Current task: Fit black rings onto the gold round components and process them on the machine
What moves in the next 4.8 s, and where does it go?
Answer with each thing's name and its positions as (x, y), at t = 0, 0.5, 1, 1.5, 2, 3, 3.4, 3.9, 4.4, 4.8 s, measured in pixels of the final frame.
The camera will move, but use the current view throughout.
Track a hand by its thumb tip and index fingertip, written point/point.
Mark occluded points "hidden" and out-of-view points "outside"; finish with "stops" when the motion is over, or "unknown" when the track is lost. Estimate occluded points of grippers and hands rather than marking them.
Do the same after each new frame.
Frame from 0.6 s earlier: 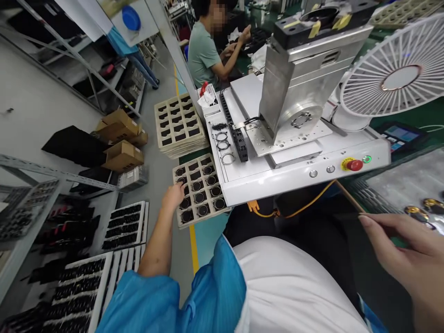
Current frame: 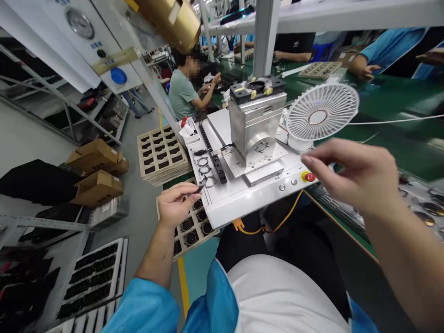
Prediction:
black ring: (257, 86) (251, 88) (344, 87) hidden hidden (278, 232) (291, 231) (277, 222) (274, 237) (291, 242)
black ring: (199, 189) (205, 142) hidden hidden hidden hidden hidden hidden hidden hidden
gold and black round component: (409, 175) (409, 175) (409, 175) (409, 175) (409, 175) (409, 173) (361, 195) (301, 202) (269, 199) (305, 209)
left hand: (200, 195)/(196, 192) (203, 144)/(198, 157) (267, 72)/(245, 96) (263, 107)/(258, 84) (279, 220)/(278, 211) (280, 238)/(276, 222) (296, 240)/(292, 220) (280, 230)/(280, 207) (277, 247)/(266, 205) (293, 260)/(294, 219)
right hand: (306, 160)/(307, 166) (243, 83)/(250, 79) (344, 100)/(349, 73) (306, 192)/(309, 170) (300, 203)/(307, 178) (390, 172)/(398, 168) (359, 193)/(349, 188) (292, 188)/(296, 192) (275, 187)/(280, 190) (297, 210)/(290, 211)

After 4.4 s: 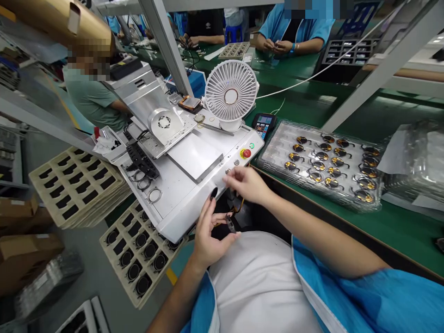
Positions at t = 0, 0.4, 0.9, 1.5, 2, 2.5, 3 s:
black ring: (231, 225) (244, 223) (244, 224) (232, 213) (231, 214) (229, 215) (224, 213)
gold and black round component: (214, 193) (243, 191) (251, 194) (244, 212) (243, 212) (243, 212) (233, 211)
left hand: (236, 232)/(216, 198) (251, 238)/(240, 201) (246, 235)/(245, 206) (235, 226)/(225, 203) (232, 228)/(221, 206) (232, 229)/(218, 208) (228, 224)/(214, 206)
right hand: (218, 178)/(225, 178) (237, 194)/(237, 194) (242, 198)/(244, 199) (229, 217)/(242, 210) (230, 216)/(238, 205) (222, 219)/(236, 210) (217, 217)/(230, 212)

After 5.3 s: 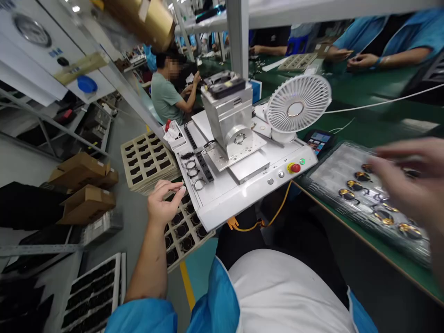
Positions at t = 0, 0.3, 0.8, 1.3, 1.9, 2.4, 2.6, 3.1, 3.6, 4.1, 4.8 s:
black ring: (225, 80) (223, 78) (248, 49) hidden hidden (285, 219) (279, 212) (268, 221) (280, 227) (284, 243) (261, 223)
black ring: (179, 188) (177, 143) hidden hidden hidden hidden hidden hidden hidden hidden hidden
gold and black round component: (368, 167) (368, 167) (368, 167) (368, 167) (368, 167) (368, 167) (368, 167) (374, 163) (321, 189) (285, 206) (263, 201)
left hand: (183, 188)/(183, 184) (180, 150)/(181, 137) (243, 72)/(242, 56) (241, 117)/(235, 86) (252, 193)/(249, 177) (280, 226)/(275, 208) (275, 217)/(270, 202) (268, 226)/(262, 209) (280, 236)/(277, 211) (277, 263)/(279, 212) (257, 231)/(260, 203)
right hand: (335, 149)/(334, 141) (225, 90)/(219, 84) (244, 66)/(245, 34) (312, 162)/(317, 145) (300, 188)/(301, 161) (278, 235)/(285, 205) (281, 221)/(286, 198) (351, 154)/(380, 163) (328, 186)/(322, 188) (292, 208)/(287, 206) (269, 156)/(273, 155)

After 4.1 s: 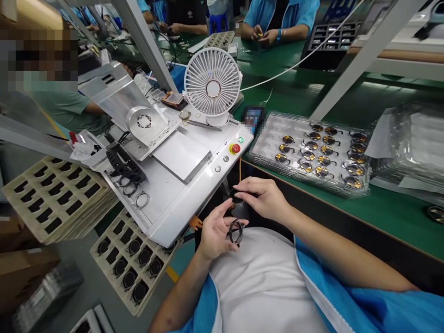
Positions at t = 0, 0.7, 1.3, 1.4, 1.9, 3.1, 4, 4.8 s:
black ring: (235, 232) (212, 221) (241, 224) (244, 226) (240, 224) (223, 218) (224, 220) (220, 219)
gold and black round component: (234, 192) (210, 200) (223, 190) (229, 189) (237, 193) (228, 216) (231, 217) (220, 218)
left hand: (233, 255)/(228, 201) (208, 233)/(211, 198) (250, 238)/(233, 200) (252, 241)/(237, 200) (249, 237)/(241, 202) (230, 232)/(211, 210) (229, 237)/(212, 211) (226, 230)/(212, 212)
right hand: (237, 193)/(233, 193) (208, 147)/(210, 146) (224, 196)/(221, 191) (229, 194)/(227, 190) (233, 200)/(237, 197) (223, 222)/(230, 210) (224, 224)/(230, 210) (207, 222)/(227, 217)

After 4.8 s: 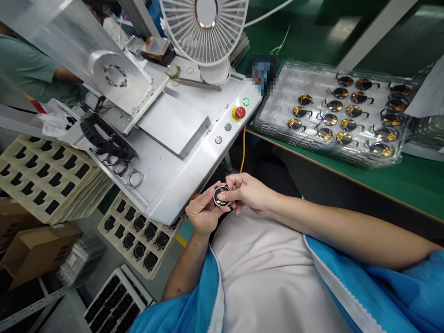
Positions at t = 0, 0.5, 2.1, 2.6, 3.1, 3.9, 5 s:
black ring: (222, 196) (207, 182) hidden hidden hidden hidden hidden
black ring: hidden hidden hidden (112, 230) (79, 210) hidden hidden
gold and black round component: (222, 196) (207, 182) hidden hidden hidden hidden hidden
left hand: (229, 207)/(212, 189) (217, 192)/(196, 175) (74, 208)/(73, 201) (115, 235)/(113, 227) (73, 222)/(70, 213) unknown
right hand: (207, 201)/(229, 194) (199, 116)/(211, 118) unknown

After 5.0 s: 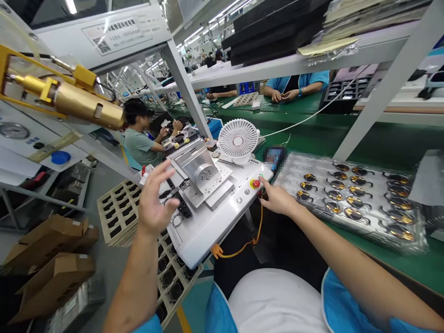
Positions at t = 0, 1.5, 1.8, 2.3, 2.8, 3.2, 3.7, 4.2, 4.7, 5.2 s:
black ring: hidden (252, 241) (250, 244) (252, 248) (238, 250) (263, 255) (263, 257) (260, 259) (243, 242) (243, 243)
gold and black round component: (309, 178) (309, 175) (306, 183) (257, 232) (234, 220) (246, 218) (259, 221) (259, 222) (246, 242) (244, 243)
left hand: (182, 202)/(177, 170) (256, 247)/(251, 233) (253, 249)/(250, 235) (250, 254)/(256, 228) (240, 263)/(233, 224) (271, 272)/(252, 228) (270, 274)/(263, 236) (267, 277)/(253, 230) (246, 255)/(237, 231) (244, 259)/(234, 233)
right hand: (261, 199)/(260, 178) (311, 178)/(311, 176) (307, 181)/(300, 177) (260, 230)/(261, 235) (231, 182)/(238, 180) (246, 225)/(244, 224) (252, 226)/(256, 224) (256, 225)/(258, 226) (241, 244)/(254, 241) (241, 245)/(249, 235)

